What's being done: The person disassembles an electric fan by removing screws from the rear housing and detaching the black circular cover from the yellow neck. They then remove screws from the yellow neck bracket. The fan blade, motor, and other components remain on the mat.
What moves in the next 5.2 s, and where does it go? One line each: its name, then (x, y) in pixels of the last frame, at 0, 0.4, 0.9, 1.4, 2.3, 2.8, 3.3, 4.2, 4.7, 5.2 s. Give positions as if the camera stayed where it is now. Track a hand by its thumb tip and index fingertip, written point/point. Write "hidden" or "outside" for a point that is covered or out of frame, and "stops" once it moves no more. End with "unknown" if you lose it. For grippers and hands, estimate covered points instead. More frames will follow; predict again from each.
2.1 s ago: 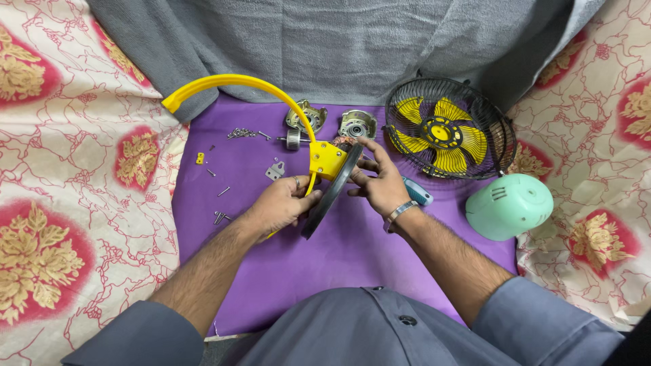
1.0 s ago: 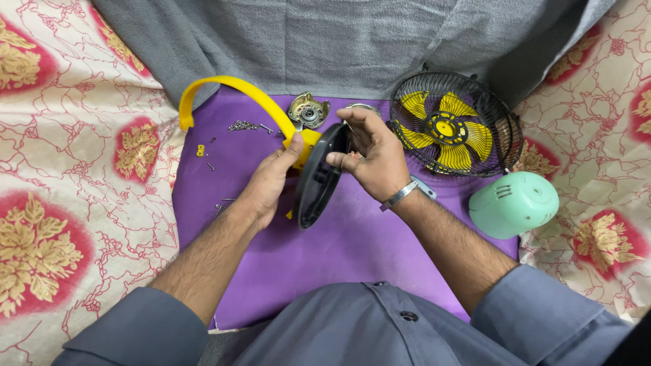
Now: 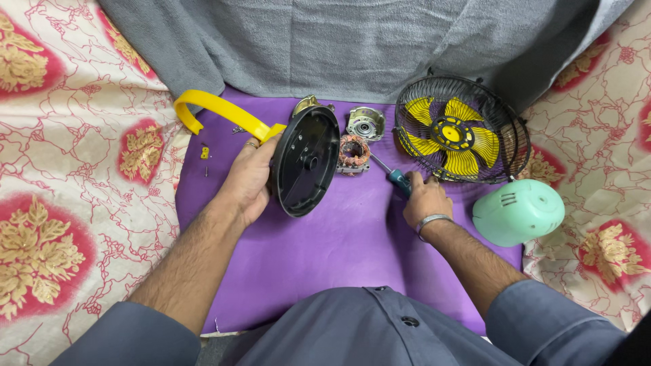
black round fan cover with yellow curved neck: (302, 159) (300, 153) (301, 151) (299, 148) stops
teal-handled screwdriver: (397, 178) (400, 152) (419, 140) (384, 132) (383, 115) (383, 107) (384, 110) (383, 103) stops
left hand: (279, 134)/(286, 131) (275, 129)/(256, 132) (278, 126)/(280, 119) (278, 127)/(274, 114) stops
right hand: (409, 201)/(411, 175) (400, 153)/(418, 142) (472, 120)/(459, 130) (417, 114)/(419, 121) (417, 93)/(422, 99) (404, 98)/(449, 72) (413, 95)/(451, 71) (434, 78)/(454, 68) (438, 73)/(454, 55) (438, 80)/(457, 54)

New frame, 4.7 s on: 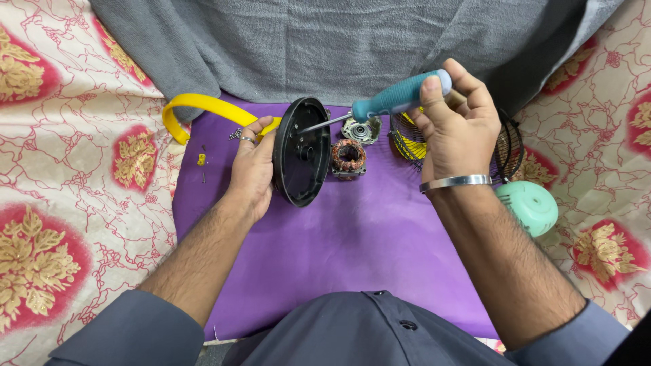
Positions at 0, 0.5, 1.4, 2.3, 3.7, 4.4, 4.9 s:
right hand: (433, 79)/(447, 62) (433, 85)/(450, 61) (429, 82)/(448, 62) (436, 83)/(447, 63) (434, 80)/(452, 66) (437, 78)/(450, 65) (434, 73)/(452, 50)

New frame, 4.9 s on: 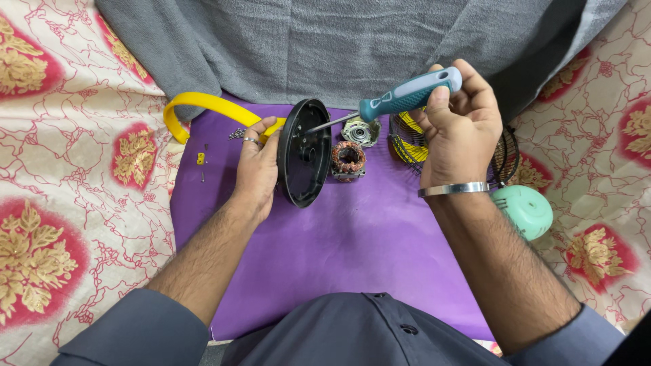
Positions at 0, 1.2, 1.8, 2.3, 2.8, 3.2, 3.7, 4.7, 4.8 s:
right hand: (439, 77)/(457, 54) (435, 87)/(458, 76) (433, 92)/(462, 72) (436, 87)/(461, 77) (434, 95)/(459, 72) (440, 86)/(458, 77) (440, 87)/(456, 74) (424, 96)/(455, 86) (425, 95)/(455, 84)

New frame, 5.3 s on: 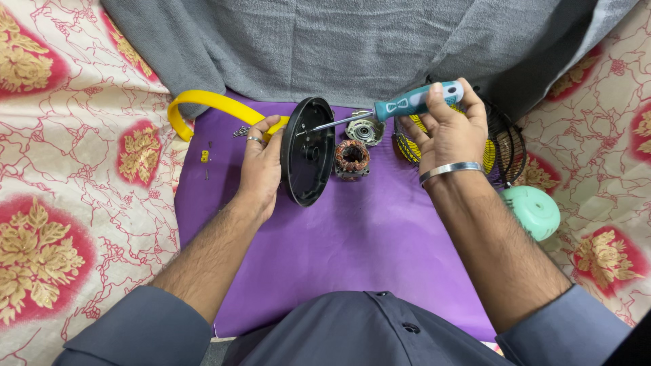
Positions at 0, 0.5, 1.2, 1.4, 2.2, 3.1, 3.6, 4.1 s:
black round fan cover with yellow curved neck: (303, 149) (304, 149) (305, 149) (306, 150) (305, 152) (302, 129) (293, 146) (298, 143)
teal-handled screwdriver: (393, 107) (392, 108) (408, 182) (403, 192) hidden (387, 194) stops
left hand: (281, 127)/(279, 119) (281, 128)/(278, 119) (283, 129)/(280, 119) (284, 130)/(279, 121) (282, 131)/(279, 121) (261, 139)/(281, 137) (243, 170)/(245, 172) (242, 151)/(240, 150)
right hand: (437, 95)/(460, 84) (435, 91)/(459, 80) (444, 185)/(435, 188) (433, 199)/(421, 206) (368, 169)/(373, 165) (289, 150)/(294, 142) (283, 160)/(297, 127) (288, 159)/(309, 134)

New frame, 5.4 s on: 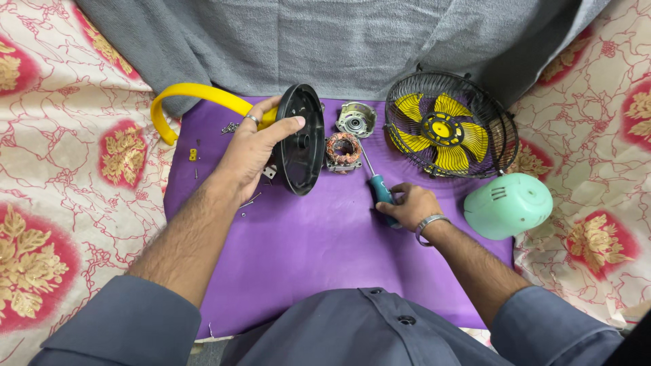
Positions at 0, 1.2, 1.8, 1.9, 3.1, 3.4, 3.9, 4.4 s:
teal-handled screwdriver: (377, 185) (377, 108) (375, 94) (376, 93) (379, 91) (379, 96) stops
left hand: (298, 122)/(286, 100) (275, 109)/(289, 108) (276, 110)/(291, 109) (278, 111)/(292, 110) (285, 114)/(292, 108) (291, 127)/(289, 106) stops
right hand: (380, 208)/(397, 189) (423, 85)/(420, 101) (408, 82)/(447, 64) (409, 80)/(448, 65) (412, 64)/(451, 69) (415, 75)/(450, 71) (425, 69)/(450, 74) (421, 90)/(448, 64)

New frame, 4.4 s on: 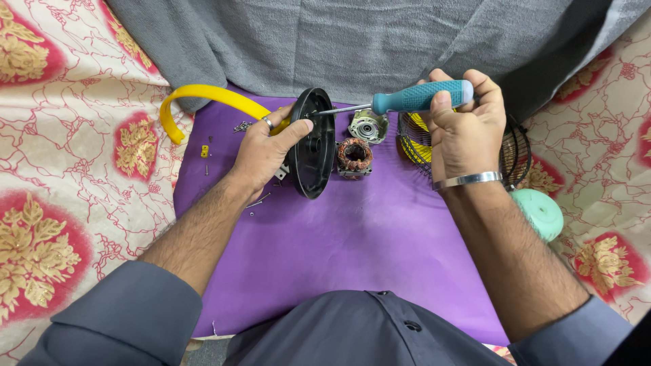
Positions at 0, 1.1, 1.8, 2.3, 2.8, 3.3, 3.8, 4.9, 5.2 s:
teal-handled screwdriver: (396, 102) (388, 127) (386, 133) (396, 120) (391, 127) (395, 125) (393, 126) (392, 123) (392, 132)
right hand: (442, 97)/(469, 72) (407, 132)/(405, 119) (396, 145)/(394, 138) (423, 100)/(401, 119) (404, 133)/(396, 120) (428, 109)/(419, 119) (405, 149)/(411, 108) (429, 113)/(417, 119) (427, 124)/(416, 121)

